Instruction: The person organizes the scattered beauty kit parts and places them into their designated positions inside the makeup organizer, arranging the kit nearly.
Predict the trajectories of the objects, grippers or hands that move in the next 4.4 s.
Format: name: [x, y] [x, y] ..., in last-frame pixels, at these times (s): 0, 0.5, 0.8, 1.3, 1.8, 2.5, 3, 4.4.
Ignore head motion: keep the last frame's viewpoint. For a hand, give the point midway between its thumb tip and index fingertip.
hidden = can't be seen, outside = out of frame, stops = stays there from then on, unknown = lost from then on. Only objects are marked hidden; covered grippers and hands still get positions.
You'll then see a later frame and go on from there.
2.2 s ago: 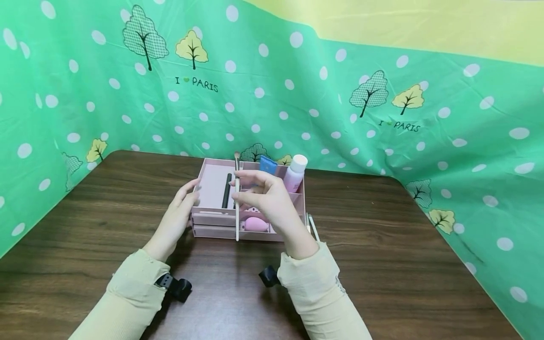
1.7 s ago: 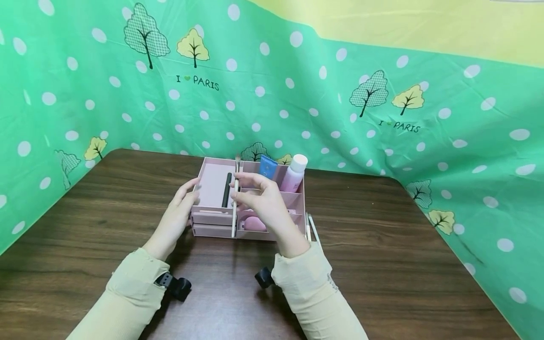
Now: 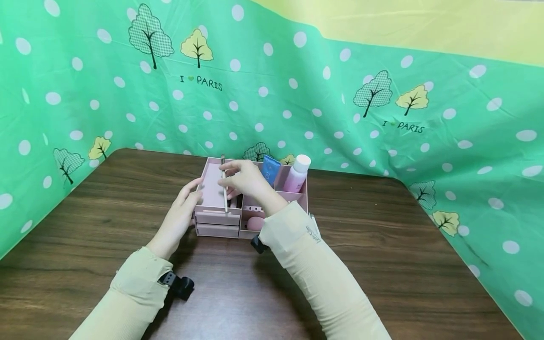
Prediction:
right hand: [225, 175] [223, 174] [220, 175] [221, 174] [226, 179] [255, 183] [265, 189] [266, 195]

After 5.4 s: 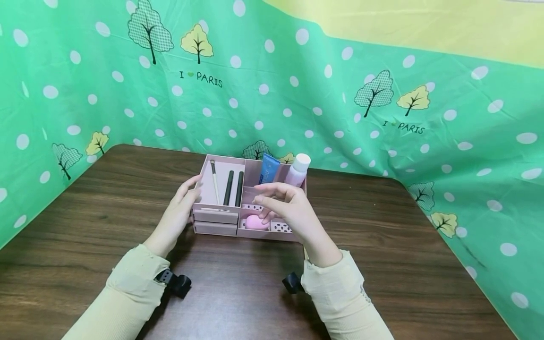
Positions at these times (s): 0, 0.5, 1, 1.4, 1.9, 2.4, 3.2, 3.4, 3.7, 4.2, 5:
right hand: [264, 196] [256, 201] [259, 198] [264, 196] [283, 188] [295, 192] [307, 197] [312, 197] [319, 196] [319, 198] [307, 201]

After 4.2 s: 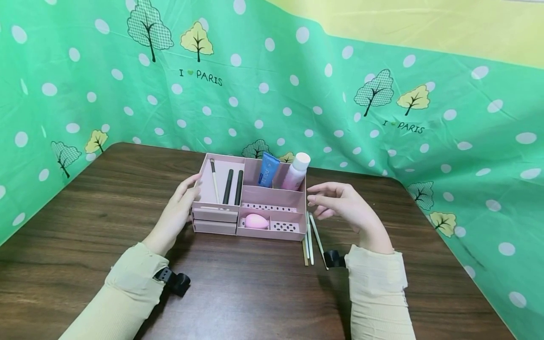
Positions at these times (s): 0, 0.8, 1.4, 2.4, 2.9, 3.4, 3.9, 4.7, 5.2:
right hand: [319, 197] [307, 201] [290, 208] [293, 203] [308, 200] [317, 202] [319, 206] [318, 215] [317, 221]

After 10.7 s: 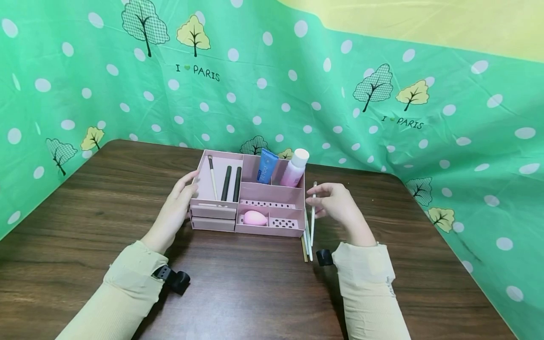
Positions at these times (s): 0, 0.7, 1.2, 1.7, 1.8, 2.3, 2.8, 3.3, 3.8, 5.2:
slim pale mint makeup brush: [313, 214] [310, 204] [306, 202] [302, 203] [299, 205] [280, 210] [278, 209] [269, 206] [254, 199] [219, 173]
right hand: [316, 198] [315, 187] [308, 185] [303, 187] [299, 189] [284, 197] [281, 195] [272, 190] [255, 180] [224, 153]

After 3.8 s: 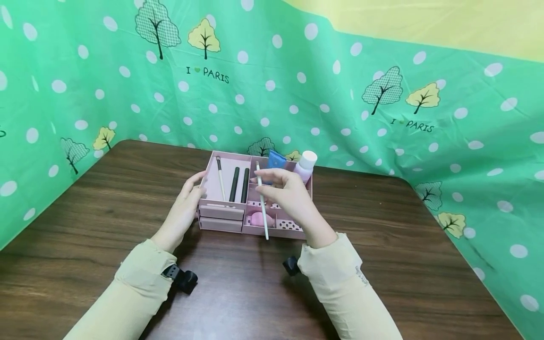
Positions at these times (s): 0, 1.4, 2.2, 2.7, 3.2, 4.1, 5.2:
slim pale mint makeup brush: [263, 200] [227, 174] [226, 177] stops
right hand: [264, 181] [233, 154] [230, 161] [232, 161] [235, 159] [255, 176] [292, 192]

